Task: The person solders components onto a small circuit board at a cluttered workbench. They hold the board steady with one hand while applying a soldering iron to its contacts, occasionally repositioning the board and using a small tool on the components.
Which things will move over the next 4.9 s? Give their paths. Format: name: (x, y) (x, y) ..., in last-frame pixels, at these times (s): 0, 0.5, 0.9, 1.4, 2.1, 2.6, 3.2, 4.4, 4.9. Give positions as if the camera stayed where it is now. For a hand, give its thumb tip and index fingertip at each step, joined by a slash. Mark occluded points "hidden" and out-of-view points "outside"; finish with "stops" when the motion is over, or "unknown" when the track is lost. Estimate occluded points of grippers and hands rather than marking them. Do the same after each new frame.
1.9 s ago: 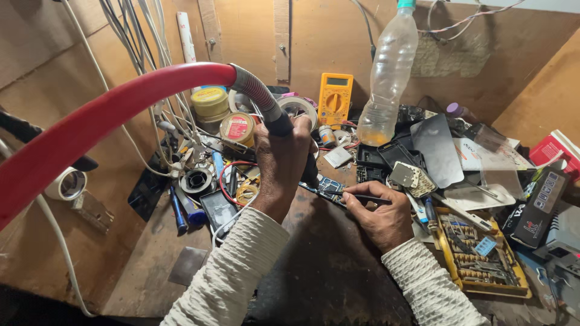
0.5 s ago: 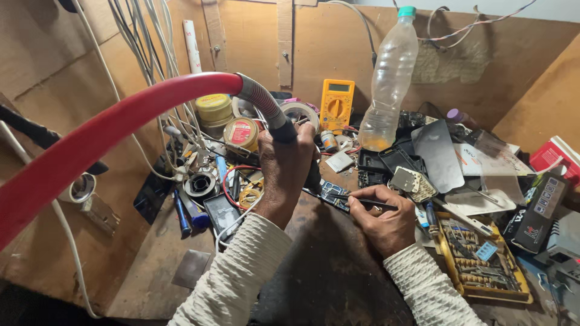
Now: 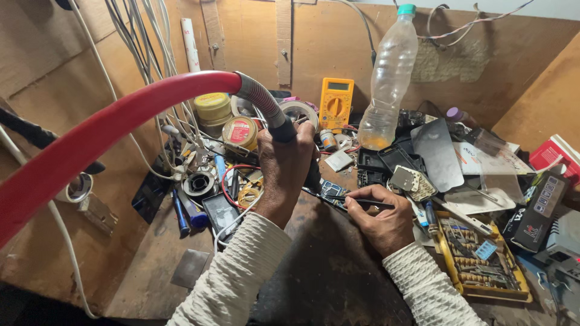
black tweezers: (365, 201) (365, 201) (364, 201) (365, 201) (365, 201) (375, 193) (366, 193) stops
right hand: (349, 200)/(352, 197) (348, 200)/(350, 197) (348, 200)/(349, 197) (348, 200)/(349, 198) (349, 199)/(349, 198) (363, 189)/(366, 187) (352, 193)/(355, 186) (350, 195)/(352, 194) (349, 197)/(350, 194)

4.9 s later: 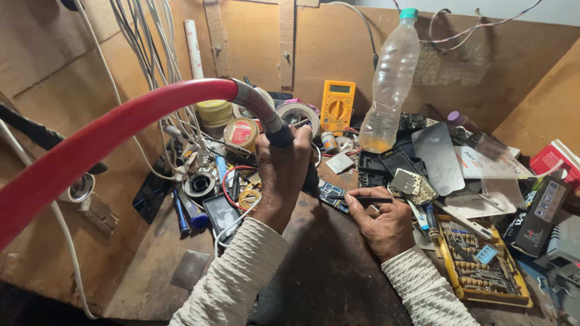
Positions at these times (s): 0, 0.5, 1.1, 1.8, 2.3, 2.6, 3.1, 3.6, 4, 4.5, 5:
hot air gun with red hose: (281, 137) (280, 136) (280, 136) (280, 133) (285, 129) (284, 125) (297, 128) (284, 126) (282, 131) (296, 127) (283, 124)
left hand: (305, 129)/(308, 145) (305, 129)/(308, 145) (304, 128)/(308, 144) (306, 126)/(310, 144) (310, 123)/(314, 139) (312, 121)/(317, 135) (317, 118)/(309, 123) (310, 123)/(316, 136) (312, 123)/(317, 140) (316, 118)/(314, 130) (312, 121)/(316, 136)
right hand: (349, 199)/(351, 196) (349, 200)/(350, 196) (348, 200)/(349, 196) (350, 198)/(351, 195) (358, 191)/(360, 187) stops

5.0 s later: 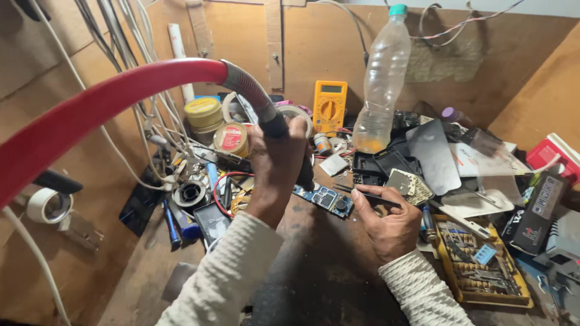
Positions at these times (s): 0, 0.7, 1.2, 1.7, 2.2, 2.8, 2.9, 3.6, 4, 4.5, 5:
hot air gun with red hose: (275, 127) (278, 132) (289, 134) (268, 129) (279, 135) (263, 128) (267, 133) (266, 131) (270, 134) (285, 137) (269, 131)
left hand: (304, 123)/(309, 138) (305, 123)/(310, 141) (308, 122)/(311, 135) (297, 128)/(302, 142) (302, 129)/(306, 147) (292, 120)/(302, 135) (294, 122)/(298, 133) (296, 124)/(302, 142) (297, 125)/(303, 137) (306, 127)/(307, 142) (298, 124)/(303, 140)

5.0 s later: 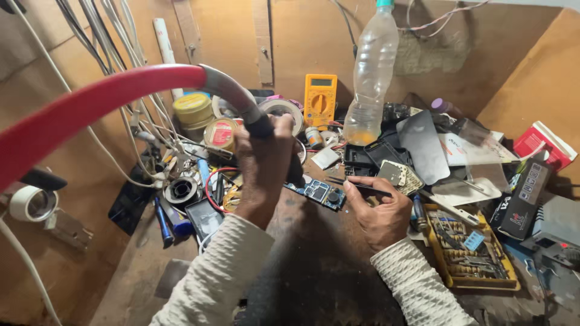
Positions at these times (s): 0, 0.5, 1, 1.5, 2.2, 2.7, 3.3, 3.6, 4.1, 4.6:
hot air gun with red hose: (260, 126) (272, 128) (273, 125) (261, 124) (260, 123) (280, 130) (252, 126) (256, 139) (261, 142) (263, 143)
black tweezers: (361, 187) (359, 187) (361, 187) (359, 187) (361, 187) (360, 185) (362, 186) (372, 184) (375, 190) (377, 199)
left hand: (289, 118)/(294, 134) (297, 119)/(303, 134) (293, 115)/(299, 130) (293, 119)/(299, 132) (291, 120)/(295, 133) (301, 117)/(306, 136) (282, 114)/(289, 131) (285, 122)/(289, 142) (288, 125)/(294, 147) (291, 128)/(296, 148)
right hand: (348, 186)/(352, 180) (346, 184)/(351, 179) (348, 186)/(352, 181) (347, 185)/(351, 179) (347, 184)/(351, 178) (347, 185)/(353, 179) (350, 184)/(354, 180) (359, 180)/(366, 176) (363, 187)/(368, 183) (365, 197)/(371, 190)

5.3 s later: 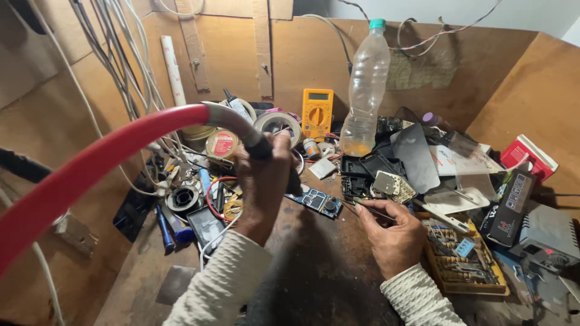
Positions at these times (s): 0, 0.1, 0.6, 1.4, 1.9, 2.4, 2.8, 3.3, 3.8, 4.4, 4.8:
hot air gun with red hose: (259, 148) (256, 149) (260, 154) (262, 150) (276, 146) (261, 140) (261, 141) (276, 150) (271, 146) stops
black tweezers: (371, 210) (367, 211) (359, 211) stops
left hand: (285, 134)/(291, 151) (282, 136)/(286, 152) (286, 141)/(289, 157) (290, 135)/(294, 148) (296, 135)/(298, 152) (293, 131)/(298, 149) (290, 131)/(293, 150) (299, 138)/(300, 154) (293, 133)/(296, 150) (295, 137)/(297, 154) (294, 137)/(295, 152)

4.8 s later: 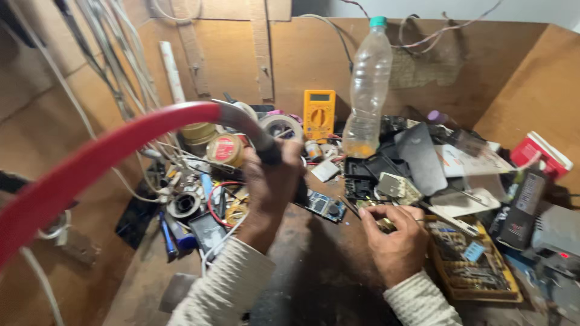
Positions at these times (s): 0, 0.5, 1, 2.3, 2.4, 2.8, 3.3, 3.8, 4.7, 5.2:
hot air gun with red hose: (270, 153) (278, 149) (262, 144) (275, 152) (278, 149) (272, 145) (257, 141) (281, 147) (266, 143) (278, 152)

